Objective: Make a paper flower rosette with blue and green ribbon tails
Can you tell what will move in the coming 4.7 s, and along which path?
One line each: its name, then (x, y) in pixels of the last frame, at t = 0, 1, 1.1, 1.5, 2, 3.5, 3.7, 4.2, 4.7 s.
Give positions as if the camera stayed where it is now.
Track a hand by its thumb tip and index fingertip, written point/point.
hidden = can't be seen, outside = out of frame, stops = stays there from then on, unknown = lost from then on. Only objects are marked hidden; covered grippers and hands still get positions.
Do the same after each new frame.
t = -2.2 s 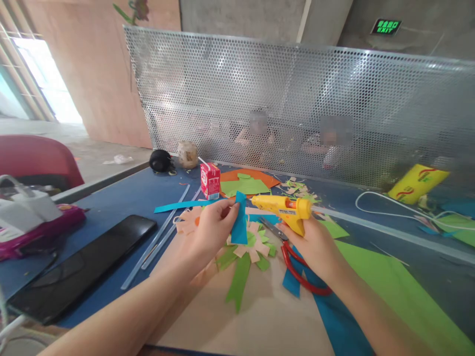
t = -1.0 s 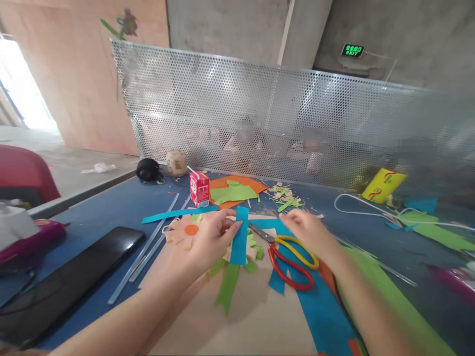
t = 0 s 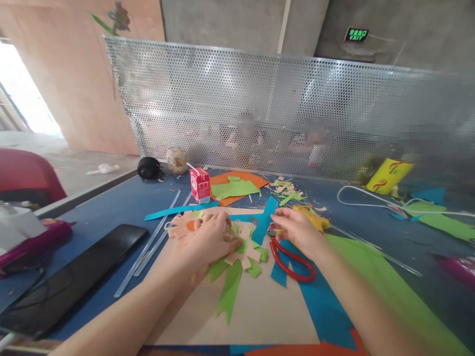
short blue paper strip: (264, 221) (259, 239) (261, 235) (268, 221) (269, 214) (263, 252) (263, 252) (251, 256) (263, 259)
green and peach paper rosette: (238, 244) (247, 242) (251, 241) (259, 229) (255, 225) (243, 203) stops
left hand: (241, 240)/(231, 230) (242, 218)/(230, 211) (245, 221)/(234, 210) (255, 234)/(248, 230) (250, 233)/(240, 237) (239, 217)/(238, 211) (241, 217)/(238, 213) stops
right hand: (269, 216)/(274, 216) (260, 228)/(263, 229) (263, 224)/(266, 226) (270, 213)/(273, 214) (277, 207)/(282, 209) (257, 225)/(253, 218) stops

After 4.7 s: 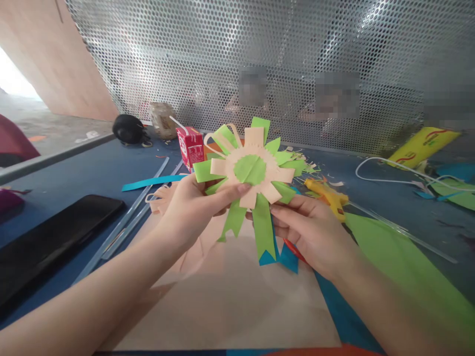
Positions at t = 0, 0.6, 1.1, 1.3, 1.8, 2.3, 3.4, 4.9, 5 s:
short blue paper strip: (273, 247) (255, 243) (273, 240) (274, 240) (271, 248) (267, 248) (271, 247) (265, 248) (266, 249)

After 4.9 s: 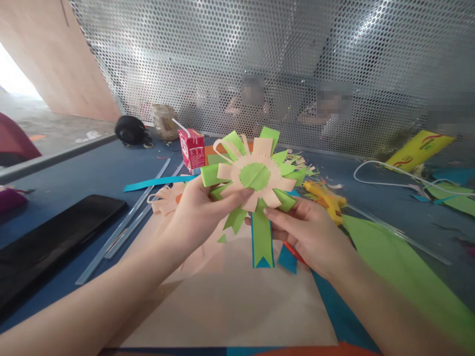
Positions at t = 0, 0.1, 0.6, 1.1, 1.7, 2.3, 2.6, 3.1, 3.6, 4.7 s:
short blue paper strip: (264, 248) (266, 249) (268, 250) (264, 249) (263, 248) (268, 248) (273, 241) (270, 242) (270, 244) (267, 242)
right hand: (263, 209)/(256, 196) (264, 208)/(257, 194) (265, 208)/(258, 192) (264, 207)/(256, 190) (269, 198)/(257, 191) (265, 208)/(263, 197) (263, 210)/(257, 194) (261, 214)/(255, 201) (265, 203)/(258, 198) (265, 199)/(261, 205)

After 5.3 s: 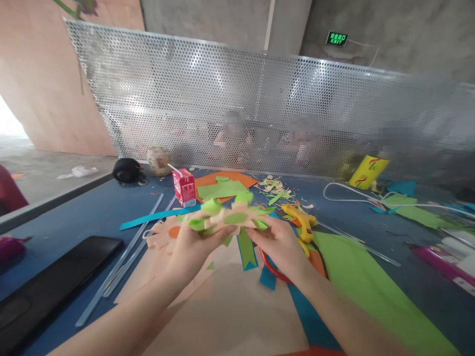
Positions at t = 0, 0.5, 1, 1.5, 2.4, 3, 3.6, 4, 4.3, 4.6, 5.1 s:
short blue paper strip: (249, 256) (246, 248) (241, 240) (245, 258) (253, 259) (250, 257) (244, 254) (245, 259) (251, 266) stops
green and peach paper rosette: (235, 219) (242, 286) (239, 273) (235, 224) (229, 208) (224, 207) (222, 206) (230, 212) (237, 216) stops
left hand: (230, 229)/(230, 225) (225, 275)/(241, 264) (227, 255)/(229, 245) (234, 229)/(229, 221) (230, 220)/(227, 215) (226, 219)/(222, 211) (224, 216)/(219, 210) (231, 224)/(225, 215) (238, 227)/(233, 219) stops
right hand: (246, 231)/(242, 228) (271, 254)/(244, 236) (255, 246)/(249, 243) (247, 231)/(244, 227) (243, 238)/(244, 227) (245, 237)/(240, 224) (242, 240)/(241, 229) (245, 228)/(244, 214) (247, 227)/(249, 215) stops

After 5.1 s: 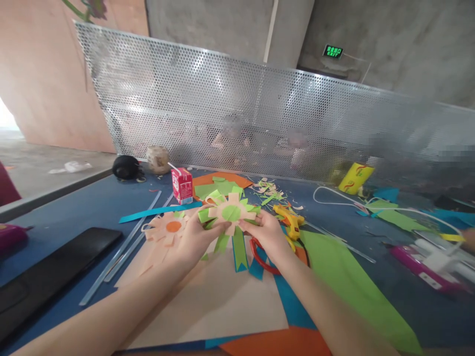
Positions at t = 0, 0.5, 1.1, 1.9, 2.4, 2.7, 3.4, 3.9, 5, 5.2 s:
short blue paper strip: (240, 256) (239, 252) (223, 222) (225, 234) (238, 246) (237, 247) (230, 226) (225, 234) (223, 239) (223, 238)
green and peach paper rosette: (231, 213) (228, 210) (195, 191) (205, 192) (221, 197) (221, 197) (209, 190) stops
left hand: (230, 222)/(226, 216) (227, 218)/(222, 212) (201, 200)/(195, 197) (206, 204)/(203, 195) (213, 209)/(216, 204) (230, 225)/(230, 223) (216, 206)/(220, 197) (215, 206)/(211, 195) (218, 209)/(210, 200) (217, 208)/(211, 201)
right hand: (237, 221)/(241, 213) (243, 212)/(244, 210) (271, 197)/(269, 200) (267, 202)/(268, 202) (230, 225)/(225, 229) (229, 226)/(225, 229) (227, 235)/(224, 239) (227, 234)/(223, 238) (226, 231)/(222, 245) (223, 235)/(223, 247)

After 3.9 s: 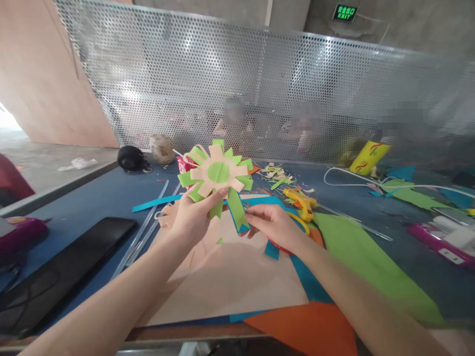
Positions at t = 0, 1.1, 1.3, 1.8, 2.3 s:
green and peach paper rosette: (218, 173) (222, 175) (222, 175) (219, 170) (212, 163)
left hand: (227, 188)/(222, 178) (230, 192)/(221, 184) (229, 191)/(222, 184) (230, 193)/(219, 180) (222, 194)/(209, 178)
right hand: (241, 216)/(237, 221) (240, 214)/(237, 227) (238, 218)/(237, 229) (243, 216)/(241, 224) (278, 229)/(281, 227)

